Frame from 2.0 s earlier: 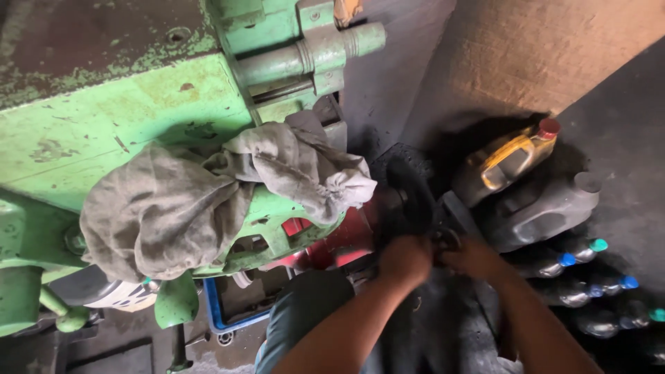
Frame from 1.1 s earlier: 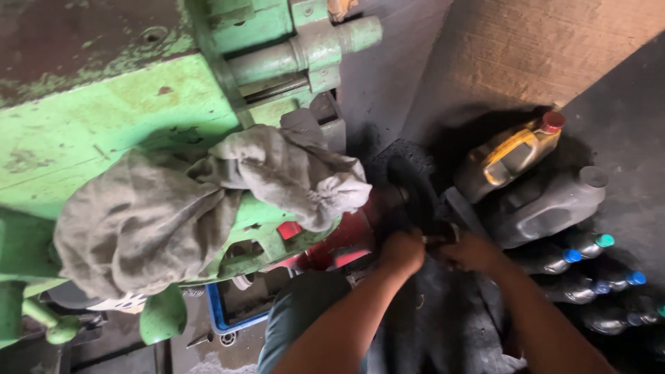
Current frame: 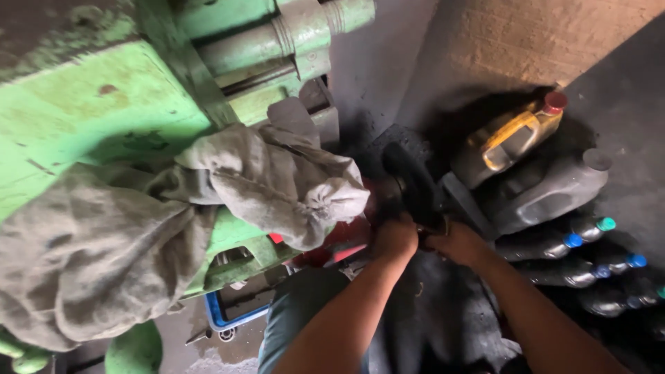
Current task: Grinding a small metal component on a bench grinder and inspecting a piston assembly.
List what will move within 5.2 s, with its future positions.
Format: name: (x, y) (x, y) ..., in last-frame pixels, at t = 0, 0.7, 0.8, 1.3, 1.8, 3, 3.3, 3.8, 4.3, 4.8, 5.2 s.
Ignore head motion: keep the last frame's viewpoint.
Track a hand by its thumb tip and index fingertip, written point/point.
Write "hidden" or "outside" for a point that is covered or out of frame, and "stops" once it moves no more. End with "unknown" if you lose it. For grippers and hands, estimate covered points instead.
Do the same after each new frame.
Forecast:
metal shaft with round disc: (435, 229) (463, 203) (462, 207) (438, 220) (437, 227) (441, 229) (436, 231) (451, 218) (450, 232) (441, 220) (437, 233)
left hand: (407, 215)/(405, 229) (441, 205)/(436, 218) (456, 215)/(442, 227) (404, 210)/(406, 228) (409, 229)/(403, 232) (408, 218)/(406, 233) (410, 230)/(407, 234) (437, 223)/(434, 241) (420, 225)/(419, 239) (416, 215)/(416, 231) (407, 220)/(407, 239)
right hand: (428, 243)/(428, 239) (452, 225)/(462, 211) (459, 227)/(461, 211) (437, 228)/(444, 203) (436, 241)/(444, 219) (433, 245)/(437, 244) (434, 241)/(439, 238) (450, 240)/(455, 236) (450, 247)/(460, 252) (446, 241)/(448, 232) (438, 248)/(443, 256)

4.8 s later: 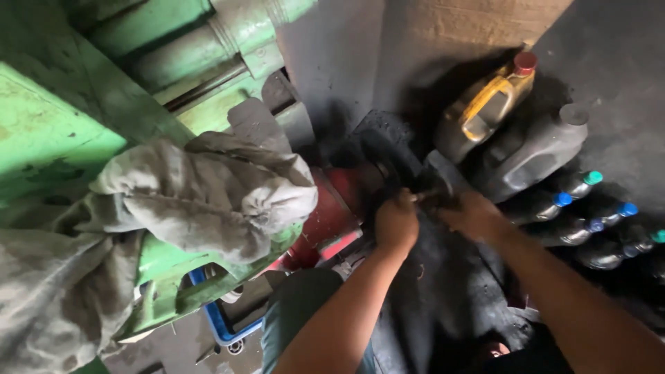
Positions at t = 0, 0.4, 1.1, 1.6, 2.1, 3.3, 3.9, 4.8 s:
metal shaft with round disc: (433, 193) (432, 206) (432, 202) (443, 204) (426, 210) (432, 216) (422, 199) (419, 203)
left hand: (408, 191)/(410, 207) (402, 198)/(405, 216) (399, 193)/(403, 210) (429, 210)/(425, 226) (395, 204)/(396, 215) (403, 211)/(404, 223) (392, 194)/(395, 204) (386, 199)/(386, 210)
right hand: (440, 213)/(442, 204) (433, 220)/(439, 228) (427, 218)/(432, 220) (455, 217)/(449, 213) (426, 223)/(428, 224) (433, 231)/(442, 228) (422, 216)/(434, 198) (416, 217)/(423, 213)

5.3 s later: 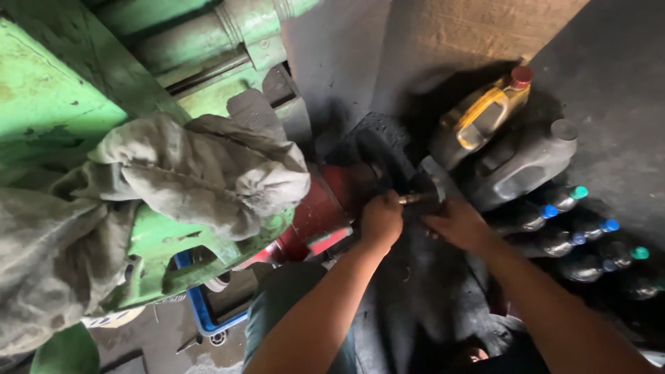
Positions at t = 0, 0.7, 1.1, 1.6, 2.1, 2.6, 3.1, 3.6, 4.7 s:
metal shaft with round disc: (426, 194) (423, 207) (424, 210) (453, 185) (437, 195) (441, 202) (429, 201) (446, 201) (427, 203)
left hand: (397, 191)/(399, 206) (392, 206)/(391, 216) (396, 208)/(390, 217) (429, 192)/(424, 203) (408, 190)/(418, 208) (417, 204)/(415, 219) (407, 207)/(401, 207) (438, 207)/(432, 225) (398, 199)/(401, 212)
right hand: (426, 219)/(431, 220) (425, 218)/(433, 224) (427, 219)/(435, 223) (456, 213)/(456, 206) (436, 212)/(439, 198) (444, 218)/(446, 202) (419, 217)/(432, 221) (453, 221)/(459, 223) (426, 218)/(436, 212)

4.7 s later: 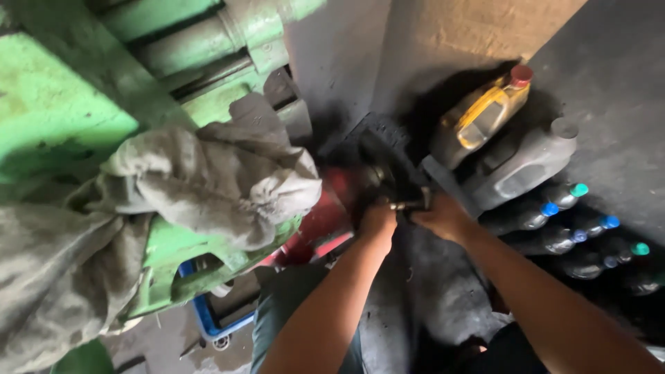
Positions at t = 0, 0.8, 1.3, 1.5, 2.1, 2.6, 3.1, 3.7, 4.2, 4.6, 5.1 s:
metal shaft with round disc: (415, 203) (417, 211) (419, 216) (419, 200) (421, 216) (420, 206) (436, 204) (426, 216) (427, 205) (445, 191) (429, 212)
left hand: (387, 200)/(390, 213) (396, 216)/(395, 217) (405, 223)/(399, 230) (402, 208)/(403, 224) (397, 214)/(393, 223) (400, 222)/(396, 216) (418, 210)/(419, 224) (397, 210)/(391, 209) (393, 191)/(385, 195) (424, 202)/(420, 211) (399, 203)/(400, 212)
right hand: (413, 217)/(424, 211) (413, 226)/(413, 215) (420, 234)/(418, 217) (423, 222)/(423, 211) (417, 233)/(418, 231) (418, 224)/(422, 221) (443, 221)/(442, 218) (420, 231)/(426, 238) (420, 221)/(422, 218) (450, 212)/(446, 204) (420, 226)/(418, 220)

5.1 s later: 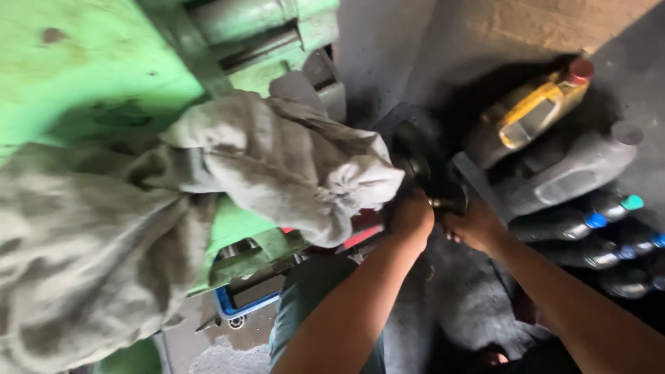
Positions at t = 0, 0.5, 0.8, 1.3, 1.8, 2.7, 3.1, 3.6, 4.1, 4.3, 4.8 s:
metal shaft with round disc: (452, 203) (462, 188) (449, 202) (475, 241) outside outside outside (451, 187) (431, 193) stops
left hand: (419, 192)/(420, 201) (438, 199)/(436, 206) (425, 206)/(418, 213) (362, 290)/(370, 331) unknown
right hand: (442, 217)/(440, 210) (458, 213)/(464, 212) (441, 215)/(448, 200) (468, 267)/(456, 250) outside/(468, 351) outside (574, 363)/(553, 298) (453, 201)/(469, 196) (429, 201)/(434, 205) (427, 198)/(431, 206) (435, 200)/(437, 203)

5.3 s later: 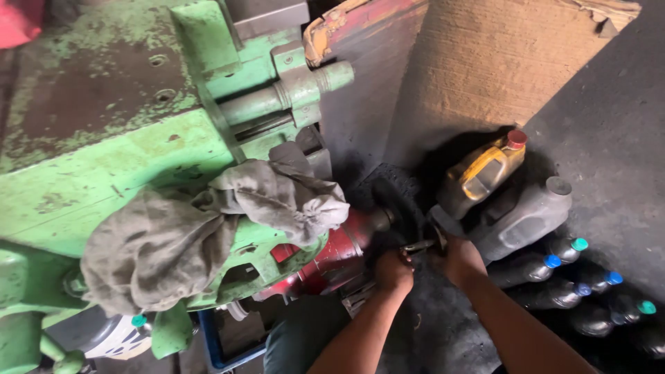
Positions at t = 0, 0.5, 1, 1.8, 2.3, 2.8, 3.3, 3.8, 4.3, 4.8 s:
metal shaft with round disc: (429, 242) (429, 240) (429, 237) (436, 232) (429, 245) (434, 228) (433, 241) (417, 253) (413, 256) (424, 256)
left hand: (407, 252)/(406, 260) (406, 248)/(412, 260) (405, 244)/(411, 256) (410, 245)/(414, 252) (404, 248)/(410, 260) (410, 230)/(406, 240) (405, 234)/(405, 250) (398, 246)/(398, 249) (397, 243)/(396, 241) (402, 250)/(402, 257)
right hand: (431, 256)/(436, 237) (431, 251)/(439, 227) (432, 250)/(439, 228) (436, 246)/(446, 223) (433, 261)/(435, 224) (441, 240)/(449, 212) (431, 260)/(440, 262) (419, 255)/(430, 263) (420, 255)/(423, 267) (428, 257)/(438, 273)

